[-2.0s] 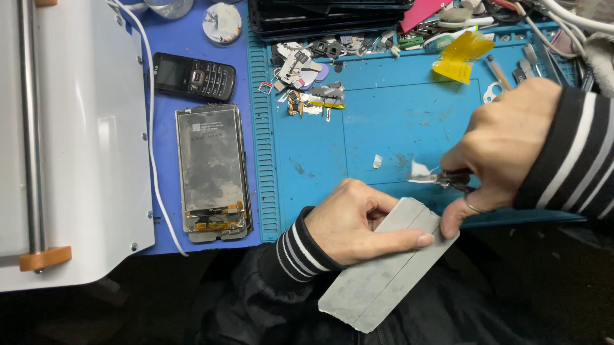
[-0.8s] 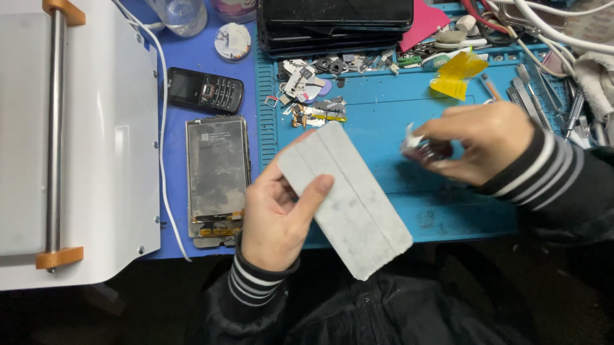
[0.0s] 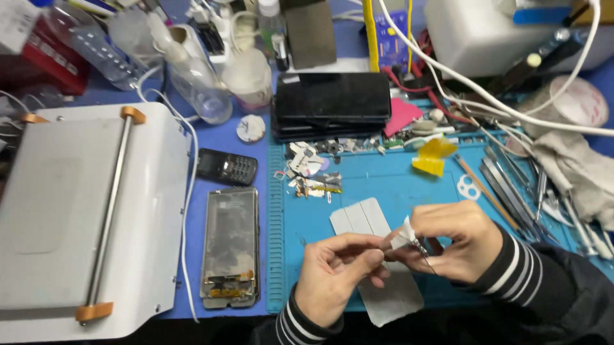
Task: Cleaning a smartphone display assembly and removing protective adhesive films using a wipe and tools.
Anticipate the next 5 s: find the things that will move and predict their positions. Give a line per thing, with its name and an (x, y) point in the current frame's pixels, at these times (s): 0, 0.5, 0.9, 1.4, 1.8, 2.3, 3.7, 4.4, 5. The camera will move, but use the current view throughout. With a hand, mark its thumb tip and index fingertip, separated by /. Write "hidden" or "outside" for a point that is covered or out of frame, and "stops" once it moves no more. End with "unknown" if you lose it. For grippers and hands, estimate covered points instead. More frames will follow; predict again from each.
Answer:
small silver scissors: (420, 247) (435, 244) (416, 247) (396, 252) (414, 245) (489, 228) (468, 228) stops
small white film scrap: (404, 233) (416, 231) (400, 237) (388, 242) (348, 227) hidden hidden hidden hidden
left hand: (379, 257)/(385, 245) (367, 255)/(369, 246) (373, 250)/(375, 236) (380, 254)/(382, 244) (347, 237)/(337, 224) (349, 247)/(351, 236) (382, 254)/(383, 256) (383, 248)/(377, 217) (391, 264)/(394, 237)
right hand: (403, 263)/(390, 247) (426, 267)/(397, 227) (430, 246)/(425, 225) (411, 231)/(403, 221) (420, 228)/(393, 194) (511, 254)/(480, 210) (391, 262)/(390, 254) (461, 255)/(459, 260) unknown

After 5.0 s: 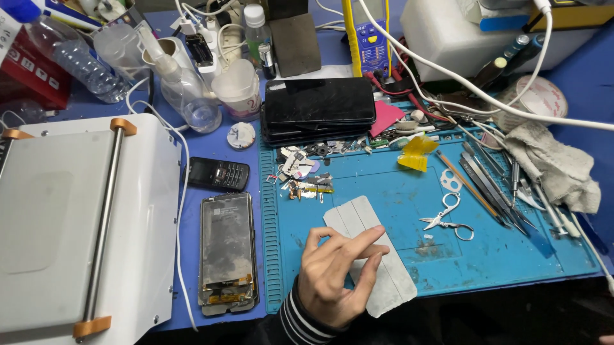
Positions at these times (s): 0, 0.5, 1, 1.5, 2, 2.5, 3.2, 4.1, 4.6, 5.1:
metal scalpel: hidden hidden hidden hidden hidden hidden hidden (503, 191) (507, 181) (416, 194)
left hand: (377, 256)/(379, 230) (367, 250)/(365, 226) (359, 247)/(362, 238) (363, 248)/(369, 239) (362, 249)/(369, 239) (366, 255)/(372, 246) (365, 257)/(372, 246) (364, 260)/(370, 249) (360, 260)/(368, 248) (360, 250)/(363, 239)

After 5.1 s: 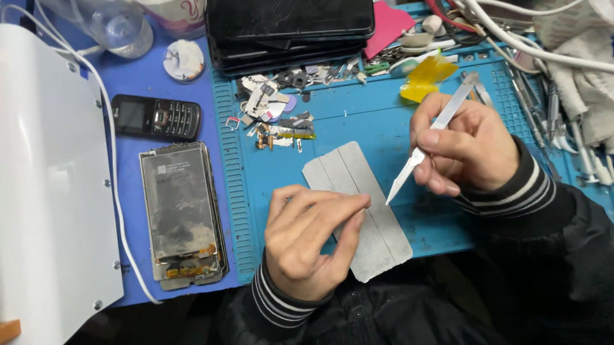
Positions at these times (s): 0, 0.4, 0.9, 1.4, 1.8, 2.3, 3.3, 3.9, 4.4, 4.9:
gray film-covered phone panel: (358, 211) (358, 211) (358, 211) (358, 211) (354, 205) (357, 216) (347, 167) (345, 221) (344, 236) (343, 246)
metal scalpel: (432, 137) (429, 145) (414, 147) (468, 101) (454, 98) (499, 90) (421, 169) (467, 126) (410, 139) (406, 139)
left hand: (361, 213)/(367, 202) (360, 212)/(364, 199) (355, 208)/(350, 212) (352, 210)/(354, 212) (405, 233)/(410, 229) (386, 255)/(395, 258) (338, 159)/(328, 135) (339, 204)/(331, 153) (335, 187)/(338, 171) (337, 193)/(331, 162)
right hand: (425, 136)/(421, 136) (421, 151)/(416, 149) (394, 167)/(390, 162) (481, 87)/(448, 97) (443, 99)/(426, 90) (514, 60)/(482, 109) (396, 219)/(395, 179) (501, 92)/(473, 109) (431, 146)/(403, 124) (410, 149)/(400, 132)

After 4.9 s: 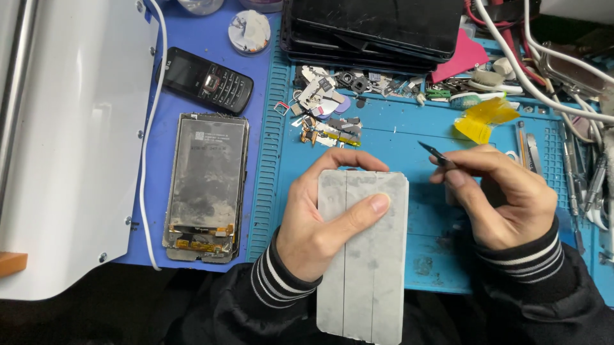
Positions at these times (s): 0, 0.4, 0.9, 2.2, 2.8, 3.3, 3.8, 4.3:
gray film-covered phone panel: (362, 257) (359, 264) (359, 266) stops
metal scalpel: (451, 168) (447, 180) (435, 184) (451, 188) (435, 197) (450, 188) (440, 193) (440, 195)
left hand: (380, 205)/(379, 171) (380, 201)/(380, 190) (381, 201)/(379, 191) (387, 202)/(382, 195) (392, 207)/(386, 200) stops
right hand: (452, 178)/(447, 159) (453, 188)/(434, 172) (438, 188)/(421, 173) (443, 184)/(439, 174) (434, 198)/(426, 185) (445, 188)/(442, 176) (435, 193)/(431, 183) (437, 196)/(432, 184)

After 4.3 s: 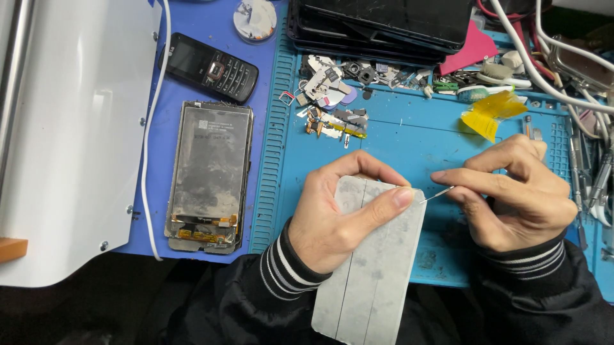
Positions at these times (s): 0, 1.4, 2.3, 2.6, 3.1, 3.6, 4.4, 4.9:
metal scalpel: (451, 188) (449, 188) (462, 185) (450, 191) (450, 192) (449, 194) (474, 186) (451, 195)
right hand: (447, 189)/(443, 177) (446, 187)/(443, 177) (457, 185)/(454, 175) (447, 191)/(443, 178) (445, 195)/(440, 182) (448, 196)/(439, 184) (468, 180)/(465, 175) (446, 193)/(445, 184)

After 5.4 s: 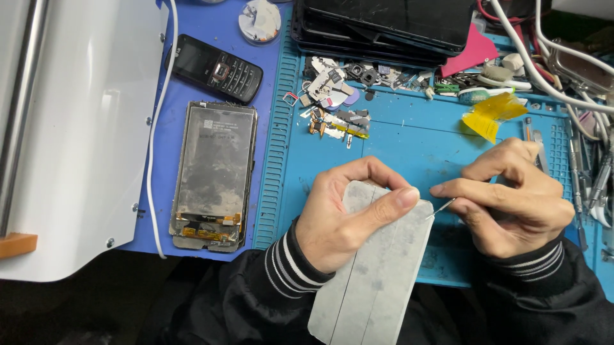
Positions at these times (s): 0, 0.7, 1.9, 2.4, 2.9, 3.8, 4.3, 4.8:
gray film-covered phone panel: (371, 268) (372, 264) (369, 258) (370, 255) (356, 248) (407, 206) (384, 187) (389, 187)
metal scalpel: (452, 201) (447, 199) (435, 208) (444, 208) (410, 215) (510, 163) (468, 148) (455, 167)
left hand: (410, 202)/(405, 200) (404, 191)/(401, 188) (397, 183)/(394, 180) (397, 176)/(392, 175) (364, 155)/(371, 151) (422, 216)/(421, 206) (390, 170)/(393, 126) (390, 172)/(401, 146)
right hand: (444, 204)/(443, 191) (439, 195)/(438, 186) (428, 211)/(425, 199) (435, 208)/(433, 196) (413, 218)/(403, 211) (455, 162)/(447, 177) (474, 157)/(472, 145) (460, 169)/(457, 165)

